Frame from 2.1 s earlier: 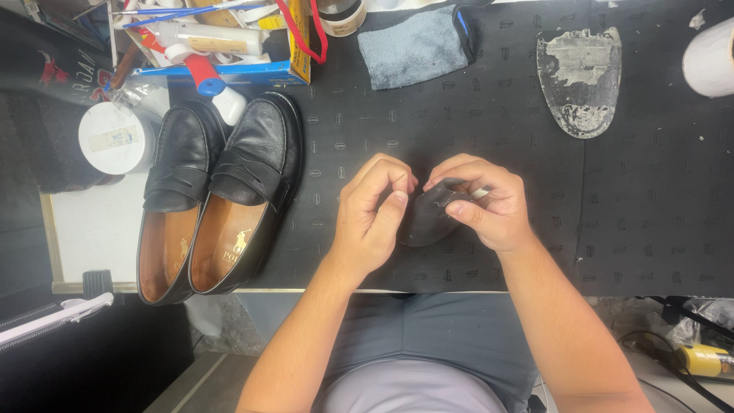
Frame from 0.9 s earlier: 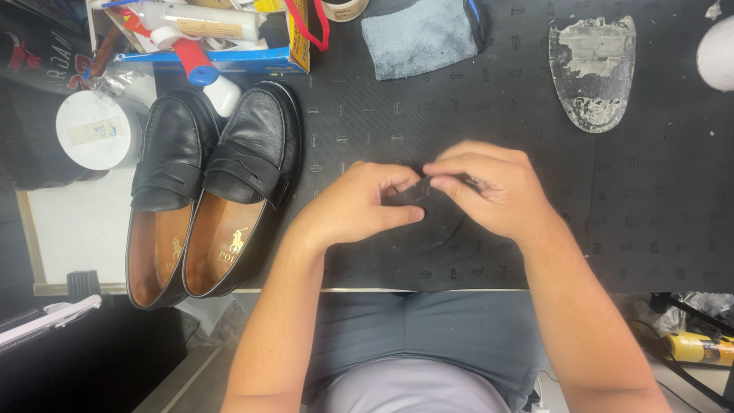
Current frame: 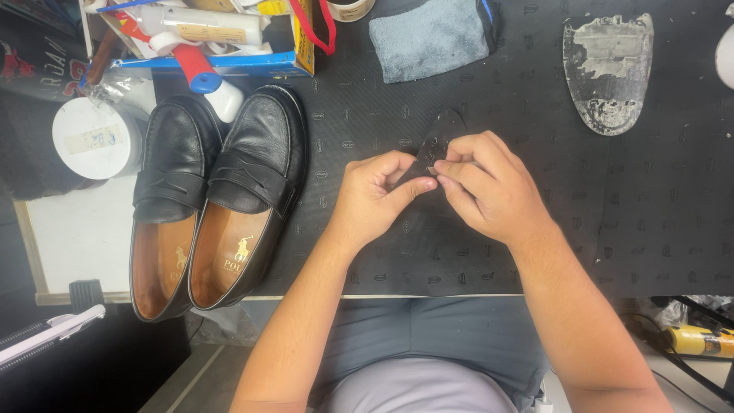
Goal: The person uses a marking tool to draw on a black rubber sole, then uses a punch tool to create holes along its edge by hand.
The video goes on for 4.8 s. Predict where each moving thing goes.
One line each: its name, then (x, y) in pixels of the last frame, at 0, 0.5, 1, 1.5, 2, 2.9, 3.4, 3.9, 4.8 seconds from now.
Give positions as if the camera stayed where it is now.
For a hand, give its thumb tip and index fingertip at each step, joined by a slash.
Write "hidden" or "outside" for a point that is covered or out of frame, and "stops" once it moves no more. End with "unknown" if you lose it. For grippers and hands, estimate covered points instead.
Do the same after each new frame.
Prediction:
black rubber half sole: (429, 163) (432, 162) (430, 163) (430, 162) (431, 162) (432, 163) (433, 165) (442, 167) (422, 195)
small white-handled blade tool: (450, 173) hidden hidden hidden (453, 172) (457, 171) (458, 171) (506, 153) (498, 163)
left hand: (432, 185)/(425, 173) (433, 181)/(418, 176) (433, 182)/(418, 177) (432, 181)/(423, 175) (431, 183)/(422, 175) (431, 183)/(426, 175) (433, 184)/(428, 175) (422, 179)/(427, 167) (430, 196)/(429, 150)
right hand: (441, 178)/(442, 171) (440, 176)/(437, 163) (438, 175)/(432, 164) (440, 170)/(435, 160) (444, 174)/(440, 163) (439, 175)/(432, 168) (450, 173)/(444, 162) (474, 167)/(504, 123) (486, 166)/(493, 152)

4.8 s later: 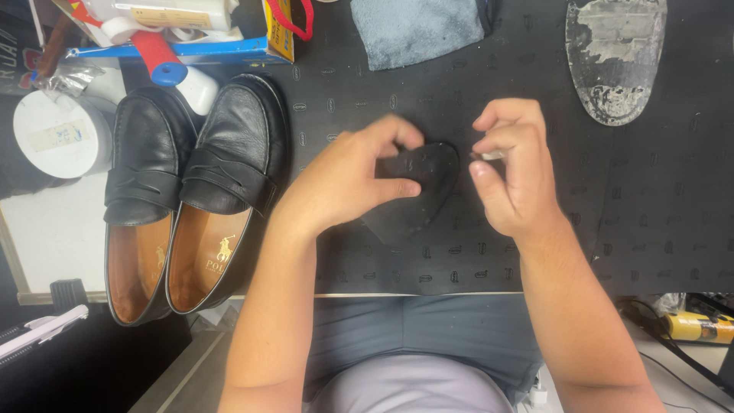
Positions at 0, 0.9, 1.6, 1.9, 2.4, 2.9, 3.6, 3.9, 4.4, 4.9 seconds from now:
black rubber half sole: (411, 190) (403, 195) (404, 195) (405, 195) (405, 195) (404, 195) (421, 164) stops
small white-handled blade tool: (490, 155) (443, 184) (442, 190) (443, 189) (444, 186) (446, 184) (472, 155) (469, 154) stops
left hand: (418, 191)/(416, 143) (409, 180)/(423, 145) (408, 181)/(419, 145) (409, 181)/(418, 143) (409, 181)/(418, 144) (410, 181)/(419, 144) (418, 158)/(425, 115) (427, 163)/(425, 118) (426, 165)/(424, 121) (423, 165)/(426, 126)
right hand: (477, 158)/(483, 144) (436, 193)/(428, 180) (437, 190)/(424, 183) (435, 190)/(424, 182) (434, 188)/(423, 178) (438, 193)/(435, 183) (457, 150)/(455, 142) (451, 150)/(453, 142) stops

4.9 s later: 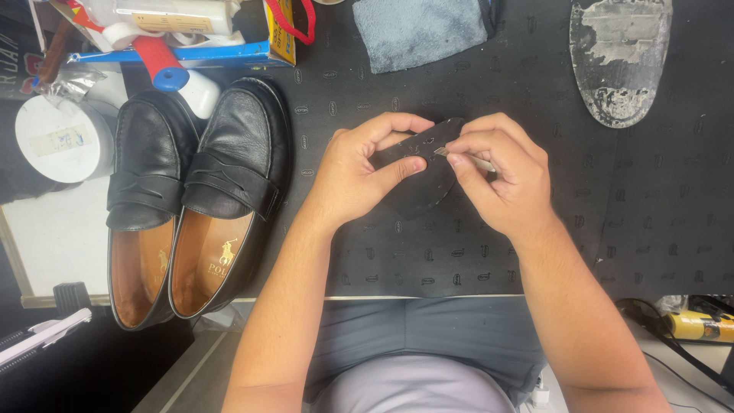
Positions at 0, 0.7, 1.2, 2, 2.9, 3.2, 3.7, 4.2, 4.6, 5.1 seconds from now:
right hand: (452, 152)/(454, 146) (449, 153)/(451, 147) (450, 153)/(452, 147) (450, 153)/(450, 147) (443, 155)/(454, 148) (442, 155)/(450, 148) (442, 163)/(454, 156) (451, 154)/(458, 147) (444, 154)/(455, 147) (439, 162)/(453, 158)

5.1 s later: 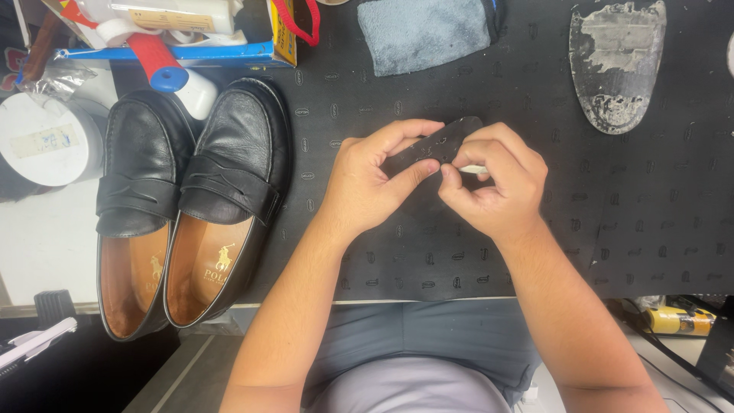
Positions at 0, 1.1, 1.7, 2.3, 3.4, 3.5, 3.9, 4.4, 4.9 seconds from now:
black rubber half sole: (432, 163) (434, 144) stops
small white-handled blade tool: (471, 169) (476, 139) (475, 135) (472, 134) (470, 139) (471, 142) (479, 133) (472, 134) (469, 136)
left hand: (437, 168)/(440, 124) (431, 153)/(452, 104) (433, 152)/(443, 115) (434, 151)/(447, 114) (436, 154)/(453, 113) stops
right hand: (445, 164)/(461, 160) (460, 139)/(458, 128) (459, 132)/(456, 123) (460, 133)/(458, 126) (452, 138)/(461, 132) (452, 140)/(461, 134) (463, 137)/(468, 126) (457, 135)/(461, 131) (452, 138)/(460, 132)

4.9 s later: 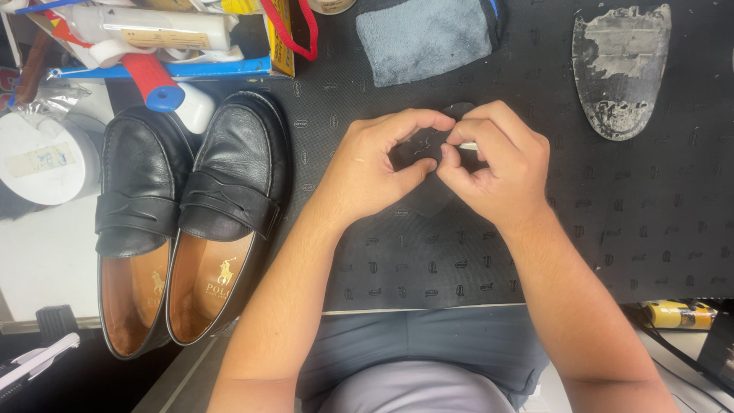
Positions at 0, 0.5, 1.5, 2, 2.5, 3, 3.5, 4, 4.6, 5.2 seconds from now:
black rubber half sole: (432, 157) (431, 158) (445, 146) (459, 145) (453, 156) (459, 151) (457, 144) (453, 158) (444, 158) (441, 153)
small white-handled blade tool: (466, 146) (468, 152) (533, 134) (516, 143) (502, 152) hidden hidden hidden (507, 130) (462, 146)
left hand: (431, 166)/(447, 121) (434, 169)/(449, 123) (436, 151)/(442, 110) (446, 145)/(447, 129) (432, 142)/(438, 127) (445, 149)/(437, 136) (424, 151)/(419, 142) (425, 117)/(412, 130) (433, 120)/(434, 116) (424, 109)/(417, 110)
right hand: (449, 147)/(457, 142) (450, 147)/(461, 144) (492, 138)/(524, 97) (471, 137)/(465, 120) (462, 143)/(460, 136) (467, 136)/(465, 139) (478, 128)/(472, 122) (482, 142)/(472, 139) (482, 146)/(498, 110) (450, 144)/(456, 134)

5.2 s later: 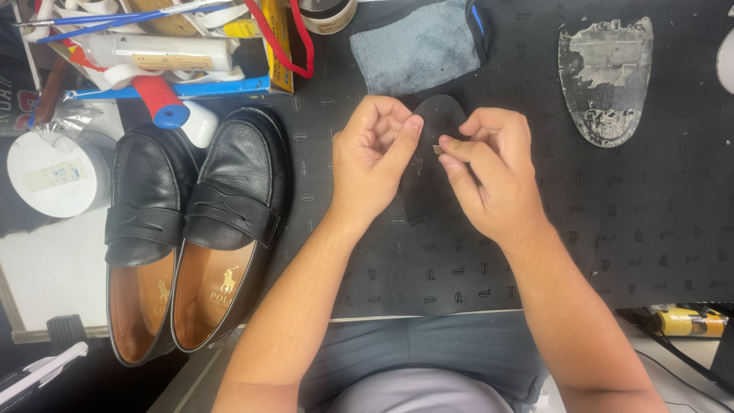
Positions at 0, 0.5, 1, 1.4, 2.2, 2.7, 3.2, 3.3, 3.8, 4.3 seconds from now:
black rubber half sole: (435, 161) (434, 162) (433, 162) (431, 164) (431, 165) (434, 164) (421, 145) (420, 147) (416, 152) (418, 153)
small white-handled blade tool: (454, 154) (453, 150) (460, 149) (466, 148) (468, 143) (469, 141) (495, 146) (490, 149) (463, 154) (464, 159)
left hand: (417, 120)/(410, 120) (416, 124)/(400, 103) (416, 124)/(400, 105) (418, 124)/(401, 105) (417, 124)/(401, 107) (415, 126)/(401, 109) (427, 150)/(413, 105) (430, 145)/(419, 108) (427, 135)/(413, 125) (428, 137)/(413, 131)
right hand: (443, 153)/(448, 142) (441, 154)/(440, 137) (442, 149)/(440, 139) (448, 146)/(449, 134) (438, 152)/(438, 141) (460, 133)/(460, 124) (464, 148)/(484, 118) (461, 147)/(484, 125) (463, 152)/(464, 146) (460, 154)/(462, 151)

